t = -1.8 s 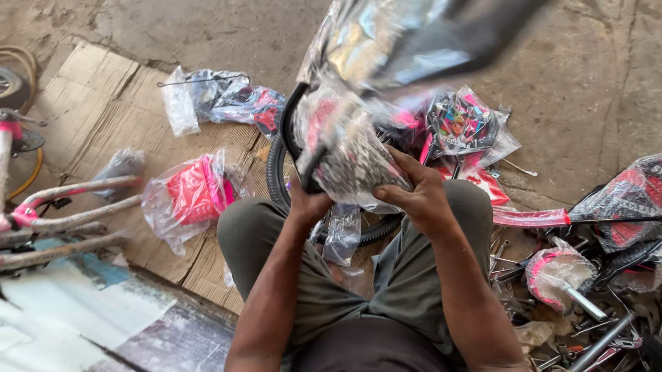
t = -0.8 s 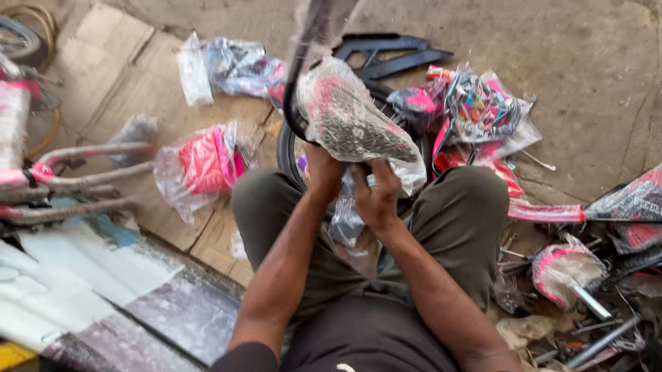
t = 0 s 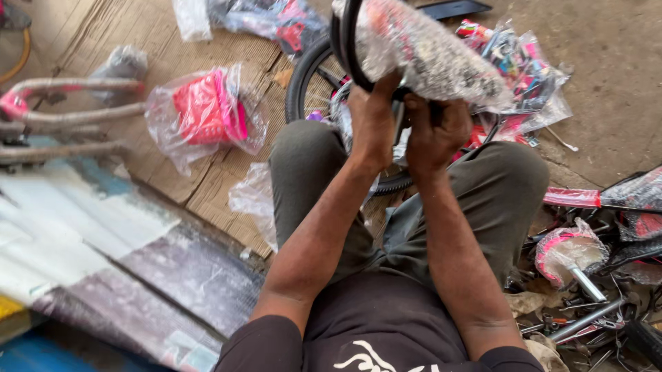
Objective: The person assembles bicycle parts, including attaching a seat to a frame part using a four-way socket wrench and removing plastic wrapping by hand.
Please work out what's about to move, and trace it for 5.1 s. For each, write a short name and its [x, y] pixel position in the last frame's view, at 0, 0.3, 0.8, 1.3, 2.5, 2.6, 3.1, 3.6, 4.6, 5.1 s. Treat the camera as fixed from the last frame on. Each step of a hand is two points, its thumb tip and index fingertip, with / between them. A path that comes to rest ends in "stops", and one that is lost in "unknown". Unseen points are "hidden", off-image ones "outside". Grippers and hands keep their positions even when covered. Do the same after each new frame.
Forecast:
bubble-wrapped bicycle seat with backrest: [419, 54] [421, 55] [423, 63] [429, 59] [412, 63] [424, 68] [376, 58] [380, 73] [395, 64] [391, 72]
metal ring wrench: hidden hidden hidden hidden hidden hidden [528, 239] hidden hidden [430, 125]
left hand: [397, 73]/[403, 65] [399, 74]/[405, 72] [400, 77]/[407, 79] [402, 85]/[411, 92] [390, 88]/[415, 86] [397, 88]/[418, 90] [349, 73]/[379, 73] [358, 92]/[376, 96] [387, 100]/[388, 97] [386, 96]/[382, 105]
right hand: [410, 100]/[425, 99] [413, 102]/[423, 99] [415, 108]/[426, 101] [421, 111]/[431, 95] [412, 118]/[420, 115] [424, 115]/[440, 111] [509, 242]/[514, 240] [494, 268]/[491, 257] [549, 227]/[554, 217] [436, 135]/[443, 132]

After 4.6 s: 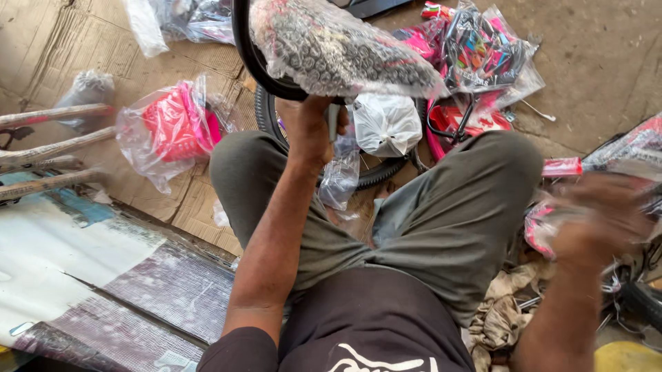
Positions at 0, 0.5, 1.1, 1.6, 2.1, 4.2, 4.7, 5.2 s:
bubble-wrapped bicycle seat with backrest: [331, 52] [329, 61] [328, 55] [324, 55] [319, 61] [323, 62] [319, 69] [315, 65]
metal ring wrench: hidden [378, 110] [372, 127] [407, 183] [391, 133] [391, 108] [381, 113] [370, 119]
left hand: [329, 90]/[330, 87] [328, 86]/[327, 95] [325, 87]/[322, 90] [326, 80]/[323, 87] [319, 88]/[316, 97] [316, 84]/[315, 89] [314, 94]/[316, 98] [318, 94]/[316, 99]
right hand: [514, 196]/[518, 186] [385, 119]/[392, 115] [384, 143]/[379, 143] [432, 167]/[413, 149] [417, 149]/[410, 132] [411, 111]/[415, 115] [397, 149]/[384, 163] [396, 120]/[397, 116]

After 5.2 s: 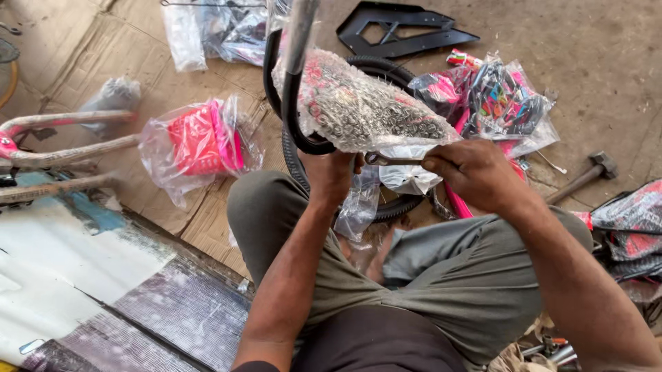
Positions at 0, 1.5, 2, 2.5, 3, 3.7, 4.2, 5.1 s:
bubble-wrapped bicycle seat with backrest: [357, 106] [342, 112] [353, 116] [347, 119] [353, 130] [344, 118] [349, 121] [361, 99]
metal ring wrench: [401, 161] [366, 202] [364, 198] [396, 185] [426, 173] [410, 173] [397, 173] [412, 164]
left hand: [356, 133]/[353, 137] [342, 139]/[339, 139] [344, 134]/[333, 130] [345, 146]/[347, 147] [343, 166]/[344, 161] [331, 133]/[320, 120] [337, 141]/[338, 141] [359, 121]/[359, 125]
right hand: [428, 167]/[428, 162] [377, 226]/[367, 235] [366, 206]/[359, 218] [403, 177]/[399, 169] [424, 187]/[417, 184] [391, 205]/[389, 215] [412, 182]/[405, 175] [424, 167]/[425, 172]

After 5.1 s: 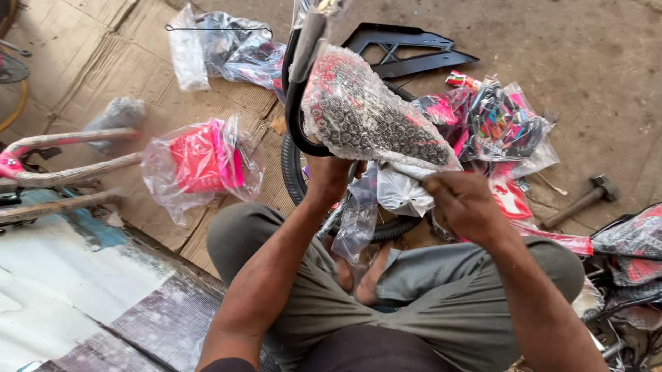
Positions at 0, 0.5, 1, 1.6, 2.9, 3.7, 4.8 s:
bubble-wrapped bicycle seat with backrest: [360, 112] [371, 118] [368, 112] [378, 115] [375, 96] [384, 107] [396, 105]
metal ring wrench: [412, 177] [442, 181] [361, 200] [365, 198] [384, 173] [364, 192] [428, 158]
left hand: [358, 134]/[358, 137] [365, 145]/[366, 151] [363, 141]/[361, 136] [362, 154]/[359, 146] [368, 130]/[358, 133] [365, 135]/[362, 138] [377, 142]/[371, 145]
right hand: [423, 180]/[425, 184] [444, 180]/[437, 172] [357, 221]/[352, 221] [361, 208]/[350, 216] [387, 179]/[381, 178] [373, 199]/[365, 207] [445, 172]/[442, 173]

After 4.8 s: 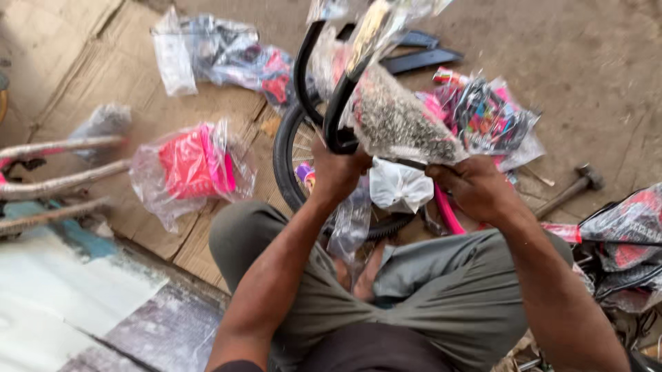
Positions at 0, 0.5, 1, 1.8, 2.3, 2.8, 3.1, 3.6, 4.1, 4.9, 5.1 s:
bubble-wrapped bicycle seat with backrest: [383, 116] [371, 134] [374, 110] [372, 117] [377, 123] [368, 129] [381, 140] [369, 132] [377, 133] [381, 124] [383, 130]
metal ring wrench: [416, 165] [392, 216] [359, 190] [355, 199] [433, 177] [430, 180] [428, 181] [425, 184] [422, 184] [391, 200] [424, 182]
left hand: [367, 151]/[361, 154] [371, 142]/[366, 145] [359, 149]/[355, 150] [360, 148]/[353, 144] [362, 150]/[360, 153] [355, 153]/[353, 151] [366, 164]/[362, 162] [357, 158]/[352, 160] [360, 160]/[356, 163] [355, 161]/[349, 140] [360, 162]/[358, 166]
right hand: [433, 178]/[430, 179] [390, 208]/[383, 216] [361, 213]/[352, 216] [362, 215]/[353, 220] [430, 177]/[424, 176] [408, 200]/[403, 202] [427, 189]/[425, 180] [428, 176]/[425, 176] [422, 182]/[417, 174] [402, 205]/[391, 226] [421, 185]/[419, 179]

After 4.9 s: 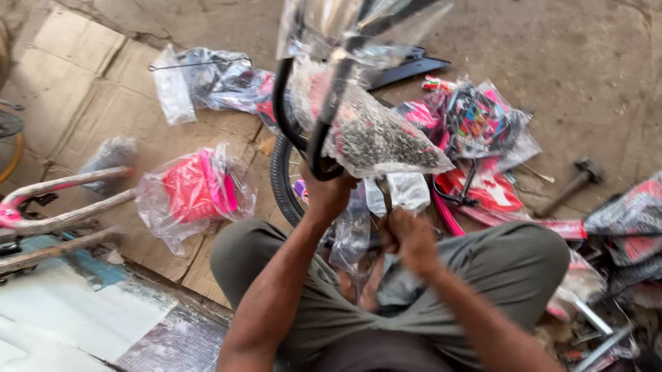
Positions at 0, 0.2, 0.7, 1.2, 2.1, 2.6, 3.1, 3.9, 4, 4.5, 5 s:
bubble-wrapped bicycle seat with backrest: [370, 129] [372, 135] [365, 130] [363, 139] [374, 135] [367, 133] [355, 127] [316, 133] [319, 139] [343, 159] [334, 169]
metal ring wrench: [387, 202] [417, 181] [386, 201] [354, 222] [393, 192] [406, 176] [388, 191] [417, 224] [428, 223] hidden hidden
left hand: [347, 166]/[340, 147] [352, 167]/[351, 170] [353, 166]/[350, 163] [351, 175]/[345, 168] [357, 168]/[346, 163] [350, 166]/[345, 171] [342, 164]/[336, 167] [313, 159]/[309, 156] [313, 156]/[310, 150] [298, 152]/[312, 138] [329, 160]/[329, 140]
right hand: [397, 206]/[389, 227] [414, 184]/[412, 179] [405, 212]/[399, 210] [362, 230]/[348, 245] [409, 191]/[406, 197] [410, 180]/[406, 176] [390, 196]/[388, 201] [403, 245]/[393, 239] [411, 232]/[403, 227] [329, 209]/[389, 158] [336, 226]/[384, 165]

